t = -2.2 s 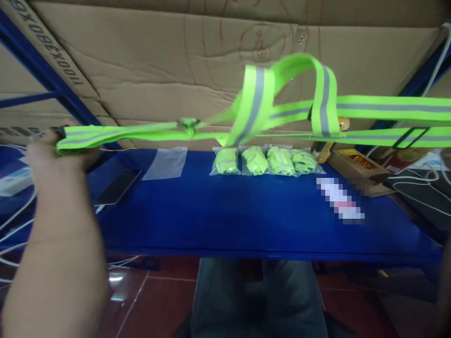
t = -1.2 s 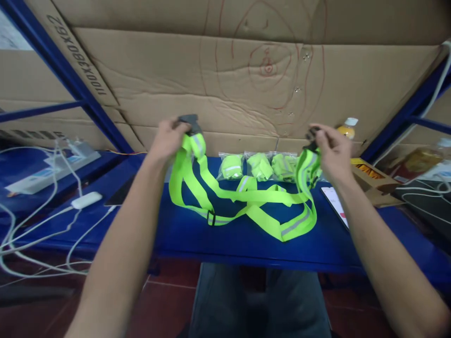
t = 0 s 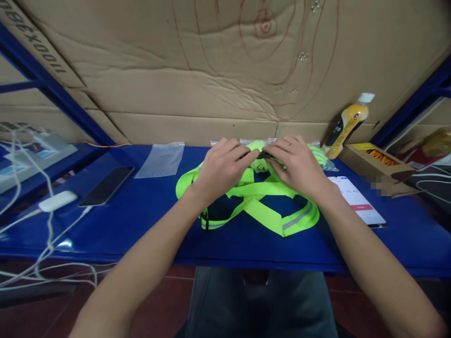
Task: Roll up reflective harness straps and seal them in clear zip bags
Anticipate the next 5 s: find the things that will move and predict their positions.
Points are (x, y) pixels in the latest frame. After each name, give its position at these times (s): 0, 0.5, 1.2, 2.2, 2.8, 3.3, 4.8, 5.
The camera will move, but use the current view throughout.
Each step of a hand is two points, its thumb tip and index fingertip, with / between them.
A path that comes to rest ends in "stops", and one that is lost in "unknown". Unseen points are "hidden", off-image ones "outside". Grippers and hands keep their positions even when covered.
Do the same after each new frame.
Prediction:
neon green reflective harness: (252, 190) (251, 180) (254, 179) (253, 181) (248, 176) (258, 175) (261, 171) (258, 168)
left hand: (254, 160)/(258, 154) (249, 150)/(247, 142) (258, 149)/(254, 155) (248, 154)/(246, 163) (257, 167)/(246, 169) (258, 167)/(260, 162) (261, 179)/(271, 161) (264, 176)/(263, 158)
right hand: (267, 159)/(258, 151) (265, 162)/(259, 135) (281, 157)/(264, 139) (264, 170)/(263, 164) (270, 168)/(255, 161) (271, 168)/(258, 159) (266, 181)/(266, 169) (273, 168)/(267, 166)

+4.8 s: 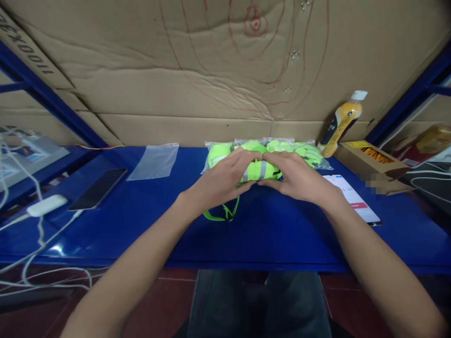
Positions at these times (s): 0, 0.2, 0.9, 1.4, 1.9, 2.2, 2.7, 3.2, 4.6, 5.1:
neon green reflective harness: (254, 172) (251, 168) (241, 172) (250, 172) (243, 155) (242, 162) (242, 169) (252, 173) (252, 170) (240, 169)
left hand: (254, 180)/(264, 161) (257, 177)/(256, 158) (254, 185)/(248, 170) (254, 182)/(248, 169) (249, 156)/(238, 146) (243, 146)/(242, 152) (252, 173)/(243, 160) (255, 161)/(255, 165) unknown
right hand: (259, 181)/(260, 169) (266, 169)/(260, 166) (249, 182)/(243, 155) (261, 172)/(259, 157) (255, 162)/(263, 169) (255, 169)/(255, 172) (274, 179)/(264, 144) (261, 176)/(255, 171) (266, 170)/(255, 162) (262, 172)/(245, 169)

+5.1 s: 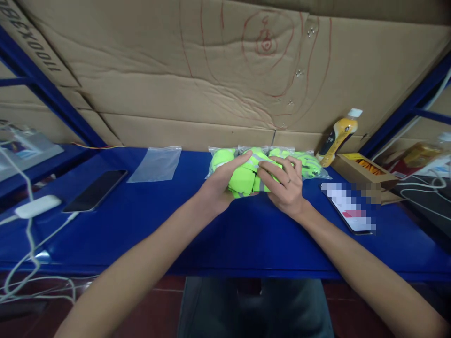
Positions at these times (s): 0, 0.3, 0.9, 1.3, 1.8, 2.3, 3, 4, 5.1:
neon green reflective harness: (248, 176) (251, 165) (255, 177) (259, 184) (263, 179) (259, 181) (260, 188) (270, 174) (283, 166)
clear zip bag: (156, 164) (156, 164) (156, 164) (156, 164) (156, 164) (156, 164) (156, 164) (151, 165) (237, 161)
left hand: (258, 154)/(258, 162) (256, 159)/(248, 152) (272, 178)/(266, 150) (270, 181)/(276, 168) (266, 172)/(264, 157) (265, 170)/(265, 158) (276, 188)/(278, 167) (198, 146)/(178, 145) (245, 176)/(258, 141)
right hand: (268, 179)/(253, 175) (263, 177)/(263, 155) (275, 171)/(258, 158) (267, 162)/(252, 178) (269, 163)/(265, 170) (264, 169)/(256, 167) (261, 171)/(253, 179) (274, 159)/(275, 166) (288, 143)/(282, 150)

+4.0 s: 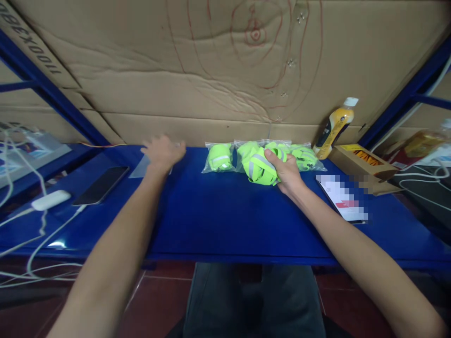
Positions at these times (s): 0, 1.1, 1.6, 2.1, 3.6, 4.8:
neon green reflective harness: (261, 167) (275, 159) (272, 164) (271, 170) (267, 172) (267, 169)
clear zip bag: (149, 161) (226, 154) (227, 160) (229, 174) (224, 174) (222, 165)
left hand: (195, 142)/(176, 142) (238, 170)/(248, 135) (244, 172)/(254, 143) (252, 195)/(249, 160) (249, 175)/(238, 183) (249, 175)/(248, 180)
right hand: (264, 151)/(267, 159) (279, 135)/(274, 143) (264, 152)/(274, 159) (260, 162)/(287, 165) (254, 165)/(280, 168) (259, 155)/(268, 163)

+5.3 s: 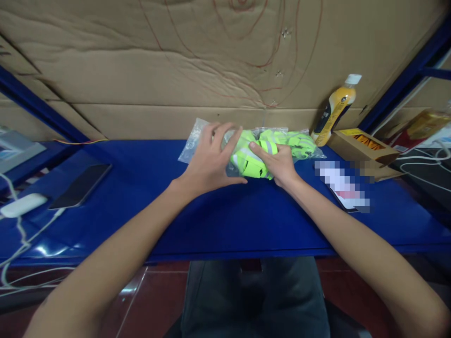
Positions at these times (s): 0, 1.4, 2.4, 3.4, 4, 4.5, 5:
neon green reflective harness: (254, 160) (245, 165) (237, 157) (209, 171) (218, 171) (231, 173) (235, 173)
clear zip bag: (210, 147) (213, 169) (211, 166) (211, 171) (223, 165) (232, 164) (235, 164)
left hand: (243, 178)/(246, 134) (250, 188)/(244, 144) (242, 173)/(231, 150) (238, 168)/(240, 161) (242, 162)/(229, 144) (244, 157)/(239, 161) (233, 137)/(231, 155)
right hand: (249, 144)/(257, 154) (240, 155)/(240, 153) (240, 158)/(238, 143) (234, 175)/(238, 180) (236, 159)/(241, 165) (250, 141)/(258, 138) (236, 161)/(242, 158)

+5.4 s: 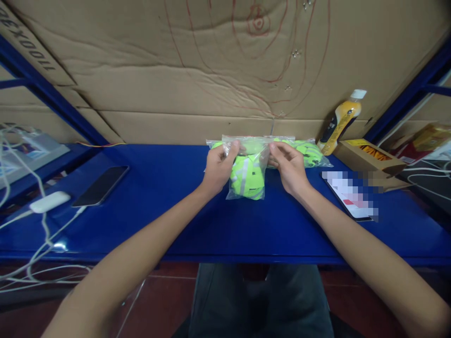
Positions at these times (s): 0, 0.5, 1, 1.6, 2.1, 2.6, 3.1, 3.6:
neon green reflective harness: (247, 177) (250, 178) (252, 180) (253, 188) (259, 180) (186, 160) (185, 156) (187, 155)
clear zip bag: (247, 169) (250, 171) (252, 174) (253, 181) (258, 172) (186, 158) (185, 154) (186, 153)
bagged green harness: (252, 149) (252, 149) (252, 149) (252, 149) (252, 149) (252, 149) (252, 149) (241, 150)
bagged green harness: (282, 148) (282, 148) (282, 148) (282, 148) (282, 148) (282, 148) (277, 152) (265, 152)
bagged green harness: (309, 154) (309, 154) (309, 154) (309, 154) (309, 154) (307, 153) (297, 153) (287, 153)
left hand: (242, 142)/(244, 156) (241, 139)/(242, 150) (246, 145)/(244, 152) (257, 154)/(251, 158) (265, 170)/(261, 159) (189, 145)/(171, 134) (228, 156)/(218, 140) (239, 167)/(238, 146)
right hand: (269, 146)/(268, 147) (269, 147)/(272, 149) (264, 149)/(267, 151) (255, 155)/(258, 159) (266, 147)/(267, 150) (287, 147)/(298, 139) (277, 153)/(282, 146) (275, 147)/(285, 142)

